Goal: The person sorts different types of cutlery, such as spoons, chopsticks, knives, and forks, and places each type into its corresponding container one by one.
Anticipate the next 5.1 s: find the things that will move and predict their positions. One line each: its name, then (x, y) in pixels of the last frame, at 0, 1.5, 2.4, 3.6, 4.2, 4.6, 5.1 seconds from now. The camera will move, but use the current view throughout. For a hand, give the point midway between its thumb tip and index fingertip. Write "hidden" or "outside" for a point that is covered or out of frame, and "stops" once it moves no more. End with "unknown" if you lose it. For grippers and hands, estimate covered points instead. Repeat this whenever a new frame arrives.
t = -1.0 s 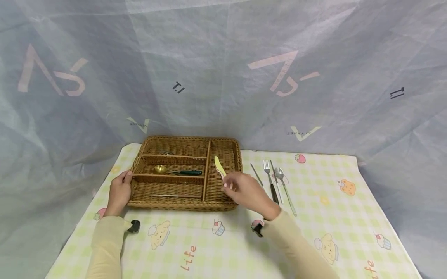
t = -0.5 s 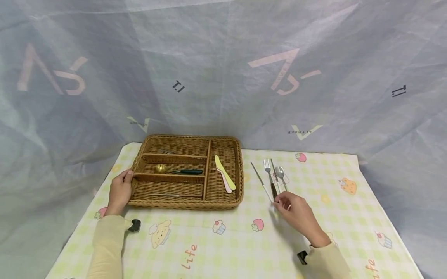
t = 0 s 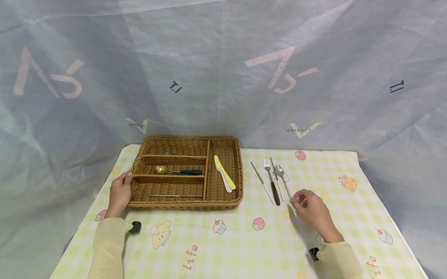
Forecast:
silver spoon with pale green handle: (286, 185) (288, 188) (297, 203) (300, 204) (293, 197) (286, 192) (270, 183)
right hand: (294, 201) (294, 197) (306, 217) (309, 219) (302, 211) (296, 206) (283, 197)

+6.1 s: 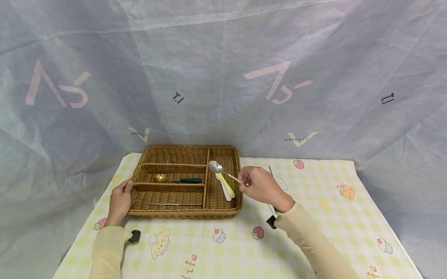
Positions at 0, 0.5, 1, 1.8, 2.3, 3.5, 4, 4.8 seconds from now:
silver spoon with pale green handle: (230, 175) (203, 172) (188, 173) (183, 177) (176, 179) stops
metal chopstick with white handle: (271, 171) (271, 171) (271, 171) (271, 171) (271, 171) (274, 184) (276, 185) (280, 192)
right hand: (243, 184) (213, 178) (203, 170) (191, 172) (185, 175) (276, 191) (280, 193) (289, 207)

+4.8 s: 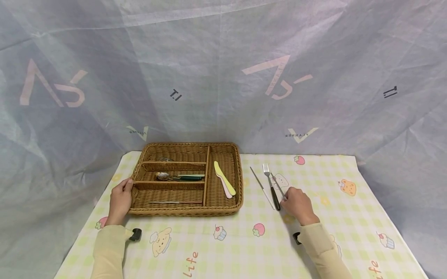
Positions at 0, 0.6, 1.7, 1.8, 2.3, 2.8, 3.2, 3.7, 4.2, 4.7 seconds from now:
metal chopstick with white handle: (281, 190) (288, 202) (287, 199) (286, 199) (283, 197) (273, 194) (259, 189) (236, 186) (208, 189) (183, 190)
right hand: (290, 204) (296, 217) (298, 217) (298, 217) (293, 212) (283, 207) (274, 203) (253, 199) (224, 197) (201, 195)

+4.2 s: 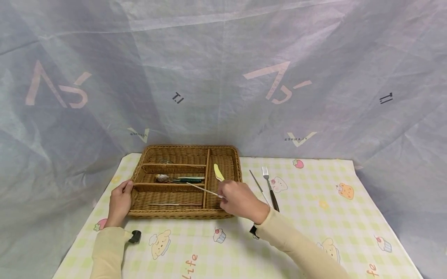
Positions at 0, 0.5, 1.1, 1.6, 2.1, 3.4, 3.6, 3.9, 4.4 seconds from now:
metal chopstick with white handle: (207, 191) (183, 192) (172, 198) (172, 198) (174, 199) (182, 196) stops
right hand: (224, 200) (201, 197) (185, 201) (183, 203) (185, 204) (259, 219) (266, 219) (276, 209) (275, 198)

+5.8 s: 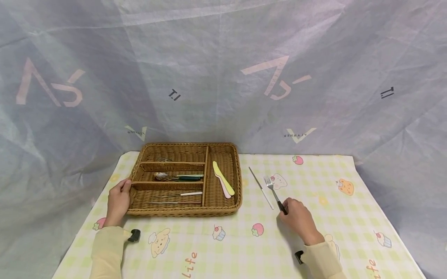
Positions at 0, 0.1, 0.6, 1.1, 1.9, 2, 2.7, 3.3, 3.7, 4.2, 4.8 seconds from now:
fork with dark handle: (276, 196) (277, 198) (281, 207) (288, 206) (283, 198) (281, 196) (270, 186) (263, 180) (256, 175) (239, 167) (214, 158)
right hand: (284, 213) (285, 216) (291, 225) (297, 225) (292, 215) (290, 213) (282, 202) (275, 195) (267, 189) (252, 181) (229, 167)

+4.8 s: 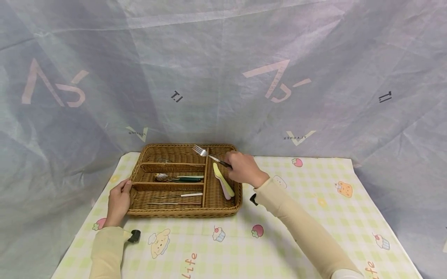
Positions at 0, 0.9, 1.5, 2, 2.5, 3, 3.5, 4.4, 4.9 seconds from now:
fork with dark handle: (215, 159) (177, 155) (179, 162) (171, 162) stops
metal chopstick with white handle: (265, 190) (265, 190) (265, 190) (265, 190) (265, 190) (262, 186) (264, 191) (275, 205) (280, 199)
right hand: (229, 168) (191, 158) (189, 161) (206, 168) (247, 191) (265, 194) (268, 200) (285, 220) (291, 216)

